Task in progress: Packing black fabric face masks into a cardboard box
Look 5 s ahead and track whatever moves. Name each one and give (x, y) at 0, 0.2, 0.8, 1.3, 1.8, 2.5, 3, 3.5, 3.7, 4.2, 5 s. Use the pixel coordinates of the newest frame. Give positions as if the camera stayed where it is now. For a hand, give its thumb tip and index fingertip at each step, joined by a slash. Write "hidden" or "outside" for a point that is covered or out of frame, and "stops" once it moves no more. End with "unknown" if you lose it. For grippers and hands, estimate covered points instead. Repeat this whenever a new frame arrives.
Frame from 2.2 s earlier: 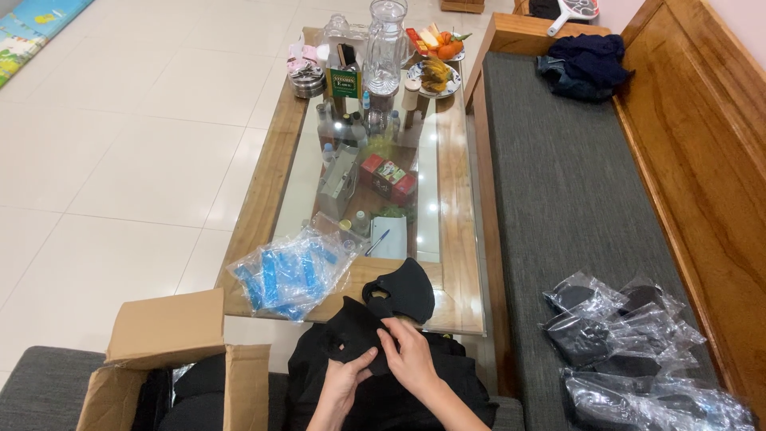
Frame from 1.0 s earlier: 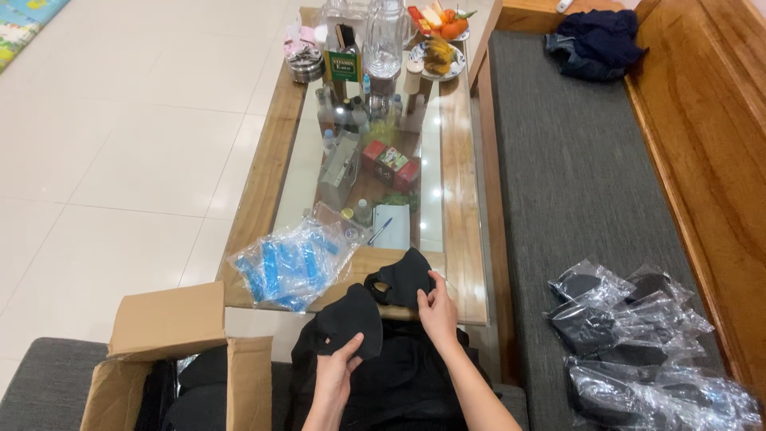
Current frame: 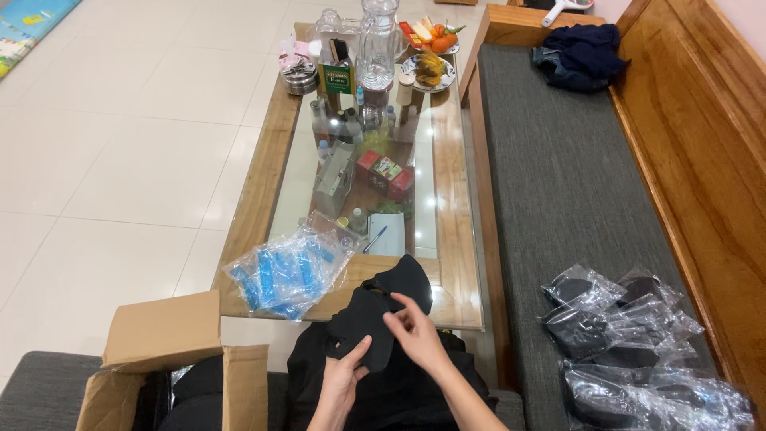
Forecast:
bunch of black face masks: (363, 328) (365, 330) (368, 343) (360, 345) (357, 332) (328, 332) (333, 331) (332, 327) (338, 325) (353, 328) (364, 346)
black face mask: hidden hidden (370, 336) (360, 332) (353, 325) (392, 285) (391, 286) (397, 285) stops
left hand: (369, 339)/(354, 322) (371, 343)/(360, 324) (380, 352)/(374, 333) (373, 345)/(369, 333) (375, 347)/(360, 329) (344, 345)/(324, 331) (350, 346)/(333, 332) (348, 343)/(327, 327) (353, 341)/(333, 326) (364, 345)/(347, 326) (374, 358)/(367, 344)
right hand: (387, 317)/(389, 297) (381, 329)/(386, 301) (388, 318)/(385, 298) (380, 328)/(381, 317) (379, 333)/(379, 325) (405, 300)/(408, 301) (407, 299)/(412, 289) (416, 299)/(423, 283) (416, 300)/(424, 280) (416, 300)/(419, 281) (383, 324)/(381, 300)

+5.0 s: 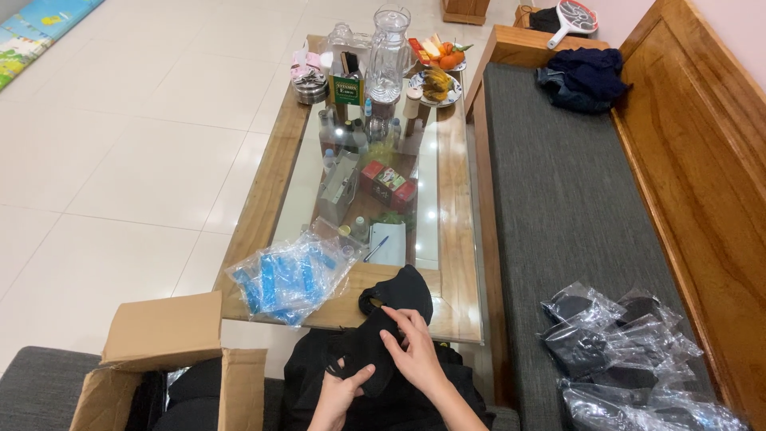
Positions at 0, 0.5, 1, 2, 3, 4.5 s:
bunch of black face masks: (364, 354) (355, 345) (355, 346) (338, 338) (365, 341) (358, 350)
black face mask: (366, 346) (353, 335) (354, 329) (399, 295) stops
left hand: (373, 367)/(367, 353) (363, 352)/(356, 339) (364, 358)/(355, 348) (351, 357)/(339, 343) (373, 355)/(368, 341) (366, 355)/(361, 345)
right hand: (384, 333)/(383, 308) (377, 348)/(377, 337) (379, 337)/(371, 332) (419, 313)/(420, 295) (384, 336)/(386, 309) (383, 332)/(379, 326)

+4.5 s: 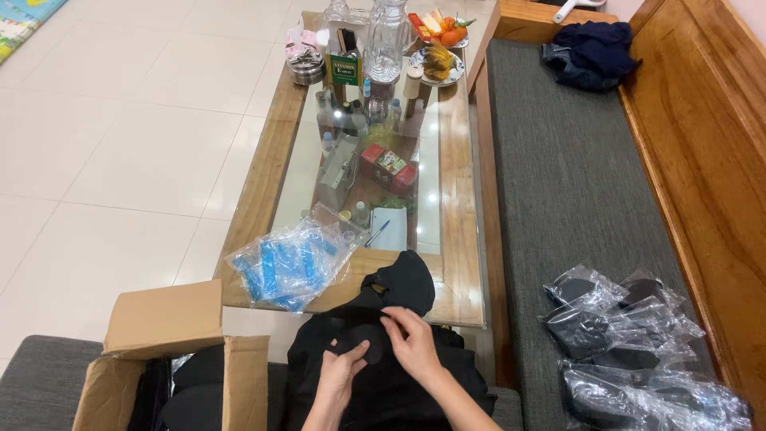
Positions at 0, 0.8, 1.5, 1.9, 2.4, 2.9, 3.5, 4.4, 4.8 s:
bunch of black face masks: (360, 336) (339, 328) (354, 325) (359, 324) (369, 328) (373, 344) (364, 329) (326, 326) (335, 328)
black face mask: (357, 316) (400, 279) (402, 281) (404, 281) (404, 281) (404, 281) (404, 281) hidden hidden
black face mask: hidden hidden hidden hidden hidden (374, 333) (361, 321) (390, 284) (398, 282)
left hand: (368, 342)/(363, 332) (353, 342)/(340, 328) (362, 342)/(351, 327) (366, 340)/(357, 326) (374, 339)/(368, 328) (381, 349)/(382, 343) (372, 337)/(367, 330) (338, 342)/(325, 332) (348, 341)/(335, 327)
right hand: (385, 320)/(381, 313) (420, 292)/(424, 280) (421, 298)/(424, 277) (413, 298)/(419, 278) (385, 327)/(389, 298) (393, 315)/(388, 303) (383, 333)/(381, 327) (409, 291)/(413, 286) (419, 291)/(425, 280)

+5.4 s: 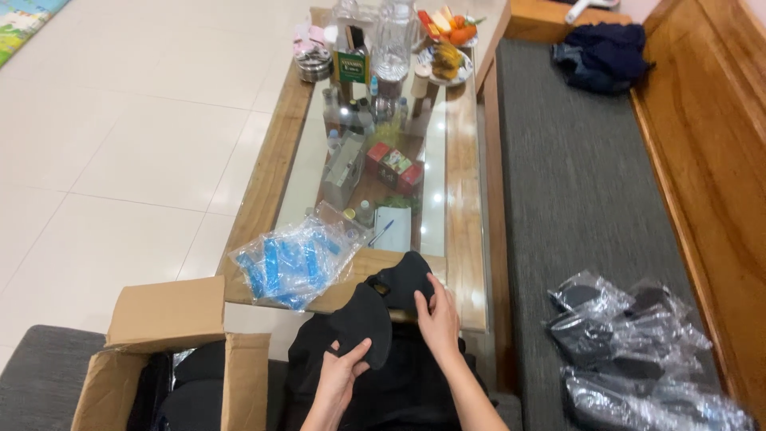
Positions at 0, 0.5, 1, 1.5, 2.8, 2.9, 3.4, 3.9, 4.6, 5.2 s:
bunch of black face masks: (360, 324) (382, 340) (381, 347) (367, 346) (363, 336) (363, 337) (360, 339) (363, 346) (355, 343) (353, 336)
black face mask: hidden hidden (380, 342) (365, 341) (400, 288) (400, 288) (400, 290) (404, 295) (404, 295) hidden
black face mask: hidden hidden hidden hidden hidden hidden hidden (363, 343) (352, 340) (401, 284)
left hand: (368, 339)/(361, 327) (386, 355)/(385, 341) (389, 360)/(386, 345) (380, 360)/(371, 346) (372, 345)/(357, 340) (371, 345)/(360, 342) (368, 342)/(360, 342) (375, 345)/(364, 347) (376, 348)/(362, 340) (363, 346)/(354, 341)
right hand: (419, 293)/(429, 275) (395, 336)/(400, 303) (400, 332)/(399, 322) (390, 349)/(389, 340) (419, 298)/(424, 281) (417, 296)/(419, 283) (420, 299)/(422, 285) (375, 330)/(374, 309) (378, 340)/(372, 334) (420, 296)/(428, 284)

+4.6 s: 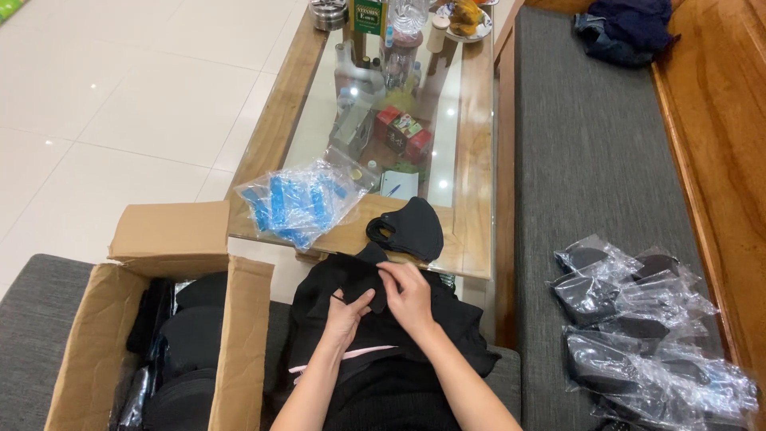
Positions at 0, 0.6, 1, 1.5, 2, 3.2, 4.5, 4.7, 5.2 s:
bunch of black face masks: (358, 280) (356, 271) (360, 255) (360, 257) (365, 261) stops
black face mask: (356, 272) (407, 225) (408, 225) (409, 225) (414, 226) (414, 226) hidden hidden hidden
black face mask: hidden hidden hidden hidden (368, 255) (360, 253) (408, 227) stops
left hand: (378, 286)/(365, 279) (366, 281)/(357, 277) (373, 263)/(356, 259) (375, 266)/(365, 264) (382, 266)/(371, 260) (371, 267)/(365, 259) (369, 265)/(363, 258) (366, 266)/(362, 260) (371, 269)/(364, 268)
right hand: (381, 272)/(376, 266) (426, 239)/(434, 229) (423, 243)/(431, 226) (423, 242)/(430, 225) (386, 254)/(392, 234) (386, 250)/(382, 244) (426, 242)/(431, 225) (425, 242)/(431, 226) (384, 264)/(384, 254)

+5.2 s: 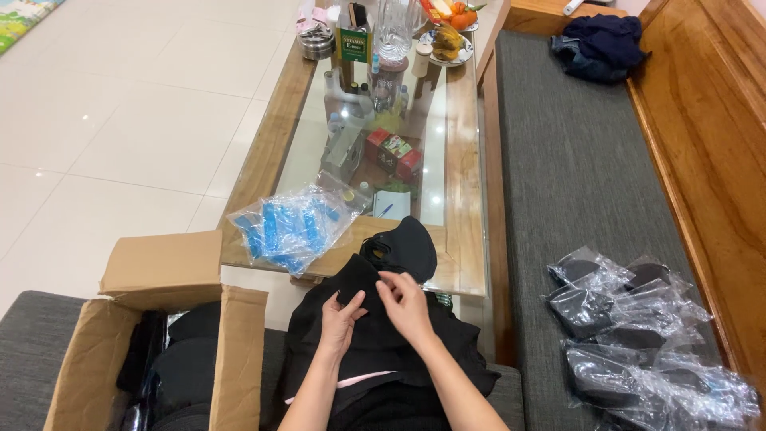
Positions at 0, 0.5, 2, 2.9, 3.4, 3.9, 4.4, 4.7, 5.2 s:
stack of black face masks: (405, 248) (405, 248) (398, 247) (399, 247) (402, 252) (405, 254) (400, 267) (392, 289) (402, 284)
left hand: (365, 290)/(359, 289) (358, 288)/(358, 290) (360, 279)/(363, 274) (401, 265)/(405, 225) (395, 265)/(398, 233) (396, 264)/(402, 240) (393, 262)/(361, 235) (388, 276)/(379, 257) (377, 264)/(372, 250)
right hand: (379, 285)/(378, 274) (373, 283)/(366, 279) (409, 254)/(437, 235) (407, 262)/(414, 246) (409, 264)/(418, 243) (414, 264)/(418, 245) (407, 276)/(412, 255) (399, 291)/(400, 276) (402, 289)/(405, 276)

